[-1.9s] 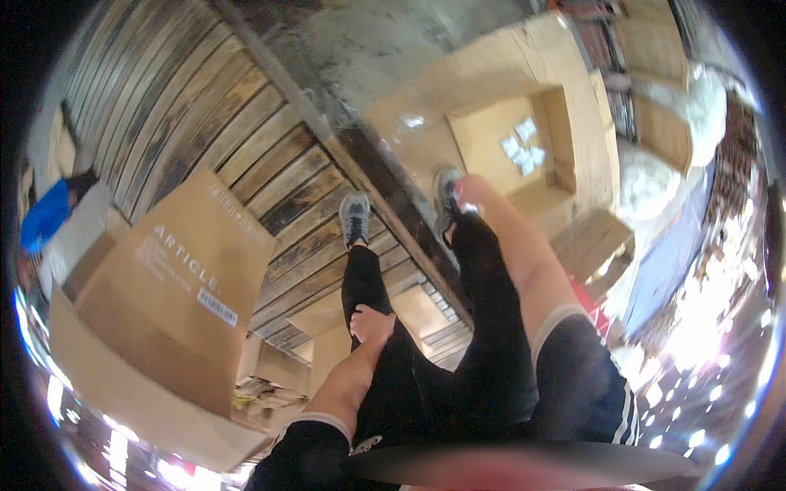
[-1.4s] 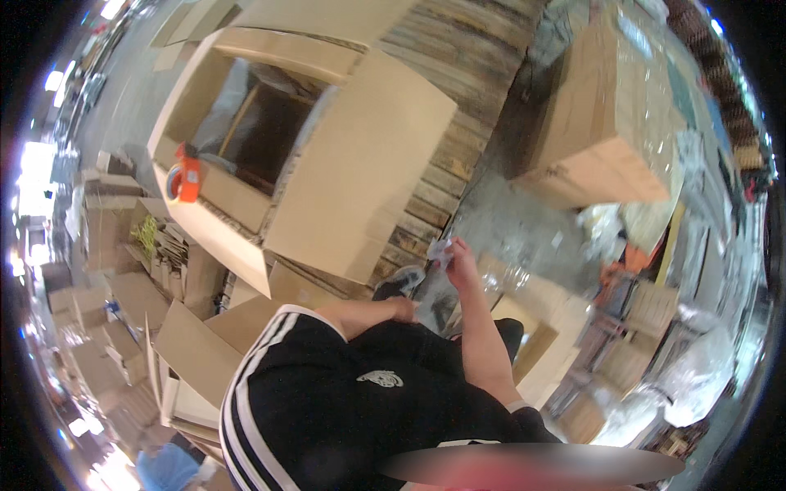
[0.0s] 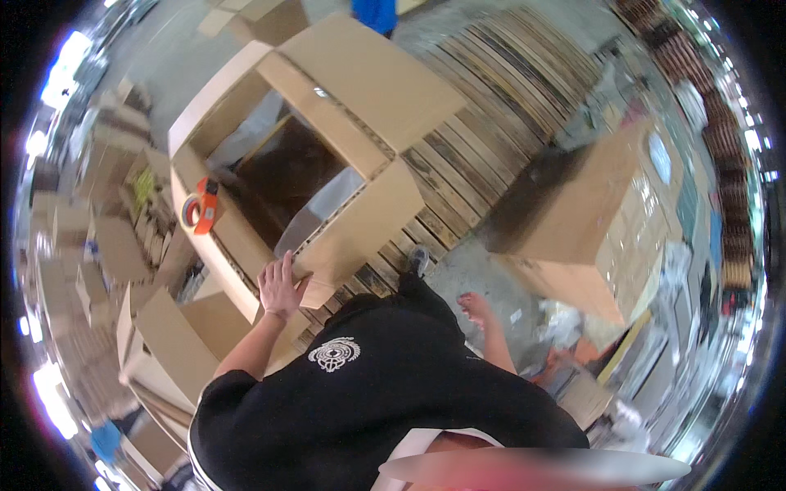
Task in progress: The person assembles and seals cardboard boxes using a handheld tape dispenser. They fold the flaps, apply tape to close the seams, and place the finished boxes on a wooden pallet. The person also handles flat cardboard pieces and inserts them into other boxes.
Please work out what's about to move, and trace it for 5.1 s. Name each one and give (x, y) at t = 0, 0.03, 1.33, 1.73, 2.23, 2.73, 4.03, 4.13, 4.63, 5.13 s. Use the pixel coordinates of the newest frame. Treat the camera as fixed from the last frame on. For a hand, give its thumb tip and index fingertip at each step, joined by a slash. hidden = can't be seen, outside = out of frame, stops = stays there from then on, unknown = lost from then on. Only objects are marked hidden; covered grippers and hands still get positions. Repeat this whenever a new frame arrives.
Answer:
orange handheld tape dispenser: (201, 206) (201, 206) (212, 185) (294, 182) (311, 195) (312, 199) stops
left hand: (307, 279)/(285, 250) (308, 279)/(287, 251) (306, 241)/(291, 230) (314, 233)/(294, 225) (321, 237)/(297, 226) (313, 231)/(295, 223) (320, 227)/(295, 224) stops
right hand: (454, 302)/(455, 299) (457, 291)/(457, 288) (209, 178)/(219, 174) (293, 179)/(281, 181) (328, 188)/(307, 185) (329, 196)/(299, 192) (331, 196)/(303, 200) stops

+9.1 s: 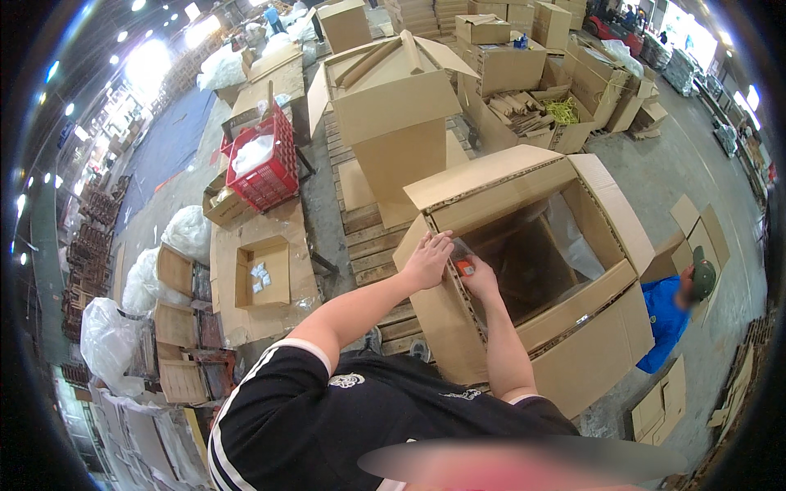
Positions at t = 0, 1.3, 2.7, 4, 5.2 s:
orange handheld tape dispenser: (464, 264) (459, 265) (592, 326) (588, 342) (598, 264)
left hand: (439, 264)/(450, 246) (436, 266)/(448, 247) (492, 362)/(499, 325) (495, 381)/(502, 326) (503, 370)/(505, 332)
right hand: (461, 277)/(467, 256) (457, 280)/(465, 259) (590, 335)/(607, 327) (592, 355)/(586, 317) (588, 284)/(611, 257)

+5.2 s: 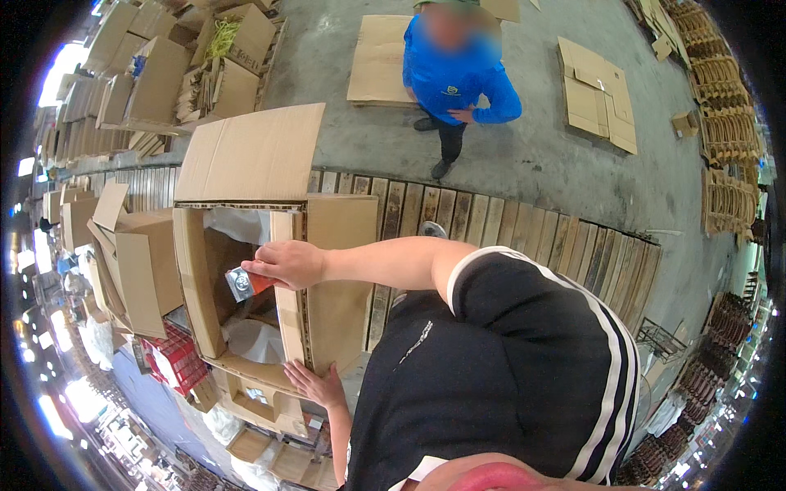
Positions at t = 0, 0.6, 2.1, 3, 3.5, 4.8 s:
orange handheld tape dispenser: (249, 280) (251, 282) (247, 281) (254, 270) (257, 246) (263, 212)
left hand: (333, 362)/(291, 360) (328, 359)/(294, 361) (331, 362)/(292, 362) (335, 360)/(298, 358) (292, 348)/(291, 343) (304, 334)/(307, 339)
right hand: (273, 285)/(245, 267) (274, 286)/(245, 268) (271, 285)/(243, 267) (275, 275)/(247, 258) (271, 252)/(245, 227) (273, 219)/(255, 192)

